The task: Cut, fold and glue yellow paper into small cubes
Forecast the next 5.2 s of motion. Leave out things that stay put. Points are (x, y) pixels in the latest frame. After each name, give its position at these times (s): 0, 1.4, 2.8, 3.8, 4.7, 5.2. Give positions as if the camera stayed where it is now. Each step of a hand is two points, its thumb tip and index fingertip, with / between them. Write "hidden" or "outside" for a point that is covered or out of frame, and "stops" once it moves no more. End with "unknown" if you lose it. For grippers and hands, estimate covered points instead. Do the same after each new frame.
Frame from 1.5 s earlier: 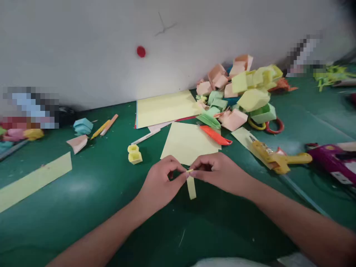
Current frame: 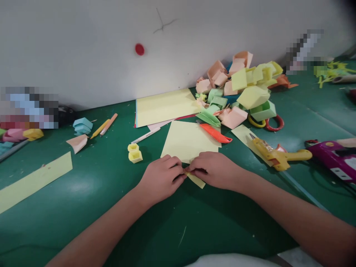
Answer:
narrow pleated yellow paper strip: (195, 179) (189, 171) (189, 168) (187, 164) (184, 160) (185, 161)
left hand: (184, 174)/(183, 175) (187, 172)/(183, 173) (184, 169)/(189, 168) (182, 171)/(183, 183) (182, 172)/(185, 172) (184, 170)/(183, 171)

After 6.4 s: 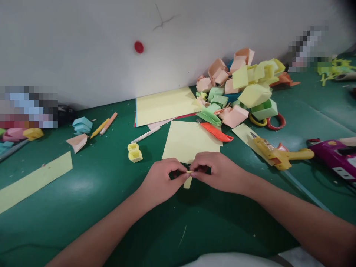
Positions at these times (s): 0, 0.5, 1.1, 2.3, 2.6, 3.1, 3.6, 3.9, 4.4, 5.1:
narrow pleated yellow paper strip: (188, 179) (187, 182) (190, 183) (189, 184) (190, 184) (190, 184) (190, 182) (188, 172) (187, 166) (186, 164)
left hand: (187, 174)/(188, 177) (180, 176)/(181, 180) (183, 180)/(179, 184) (184, 178)/(182, 177) (184, 180)/(184, 179) (183, 183)/(182, 182) (182, 182)/(182, 181) (181, 173)/(187, 172) (183, 169)/(185, 170) (183, 170)/(182, 171)
right hand: (193, 173)/(193, 175) (191, 174)/(192, 175) (191, 177)/(195, 180) (191, 178)/(191, 178) (193, 178)/(191, 179) (195, 178)/(191, 180) (193, 177)/(191, 179) (194, 173)/(192, 173) (193, 168)/(189, 172) (188, 168)/(189, 168)

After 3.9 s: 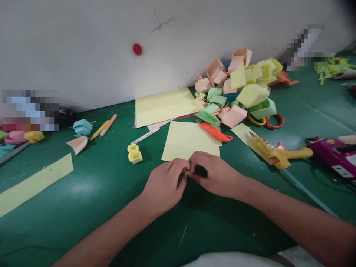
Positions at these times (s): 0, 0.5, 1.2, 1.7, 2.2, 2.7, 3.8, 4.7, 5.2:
narrow pleated yellow paper strip: (187, 173) (186, 167) (186, 164) (185, 166) (184, 165) (186, 169) (187, 165) (189, 176) (186, 176)
left hand: (181, 174)/(186, 172) (182, 170)/(185, 170) (182, 170)/(182, 171) (182, 170)/(182, 168) (184, 170)/(183, 169) (183, 168)/(187, 175) (184, 168)/(190, 162) (188, 178)/(192, 173) (183, 179)/(189, 170)
right hand: (194, 174)/(192, 173) (192, 169)/(189, 173) (188, 168)/(189, 169) (190, 167)/(190, 168) (190, 166)/(189, 168) (190, 168)/(190, 172) (188, 165)/(187, 168) (291, 148)/(278, 139) (295, 160)/(273, 146)

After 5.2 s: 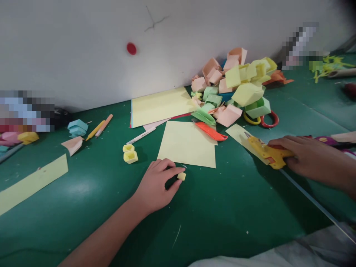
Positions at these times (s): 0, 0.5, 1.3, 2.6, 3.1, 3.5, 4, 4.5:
narrow pleated yellow paper strip: (181, 176) (183, 176) (191, 177) (188, 178) (182, 176) (186, 175) (183, 175) (183, 176)
yellow hot glue gun: (270, 154) (261, 160) (238, 178) hidden hidden hidden (224, 171) (221, 177)
wide flat yellow paper strip: (245, 140) (233, 150) (212, 166) hidden (279, 149) stops
left hand: (179, 179)/(184, 170) (181, 180)/(184, 173) (188, 181)/(191, 177) (187, 183)/(189, 178) (182, 180)/(185, 173) (185, 178)/(186, 172) (178, 178)/(183, 173) (180, 174)/(184, 176)

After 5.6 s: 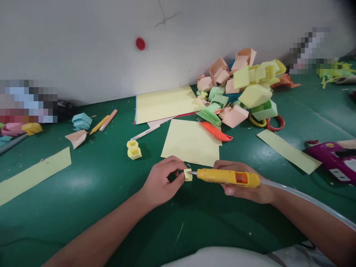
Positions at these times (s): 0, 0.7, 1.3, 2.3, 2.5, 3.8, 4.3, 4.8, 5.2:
yellow hot glue gun: (229, 177) (229, 177) (230, 177) (230, 178) (230, 178) (286, 135) (279, 137) (284, 149) (284, 149)
right hand: (225, 194)/(226, 191) (225, 193)/(228, 191) (225, 194)/(229, 190) (224, 196)/(231, 190) (225, 194)/(232, 189) (280, 142)/(287, 139) (275, 148)/(283, 141) (291, 149)/(285, 142) (196, 183)/(191, 172)

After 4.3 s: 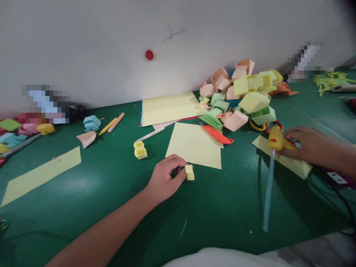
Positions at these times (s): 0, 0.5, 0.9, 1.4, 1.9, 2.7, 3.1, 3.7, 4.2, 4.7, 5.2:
narrow pleated yellow paper strip: (190, 173) (191, 173) (193, 176) (194, 178) (195, 174) (208, 168) (211, 169) (207, 169) (204, 174) (200, 176) (196, 177)
yellow hot glue gun: (279, 141) (281, 150) stops
small open yellow paper cube: (141, 153) (141, 153) (141, 153) (141, 153) (141, 153) (142, 152) (158, 162) (188, 173) (192, 180) stops
left hand: (185, 168)/(189, 171) (186, 170)/(190, 173) (188, 173)/(193, 175) (189, 173)/(189, 177) (192, 174)/(189, 178) (147, 153)/(136, 161) (162, 166)/(154, 165) (188, 184)/(185, 165) (193, 187)/(188, 174) (193, 189)/(189, 176) (194, 189)/(188, 177)
right hand: (276, 151)/(284, 145) (288, 150)/(283, 143) (200, 178)/(196, 169) (195, 176)/(195, 172) (197, 171)/(196, 173) (204, 165)/(205, 170) (201, 168)/(206, 172) (201, 171)/(202, 172) (198, 175)/(201, 175) (199, 176)/(200, 178) (200, 177)/(203, 179)

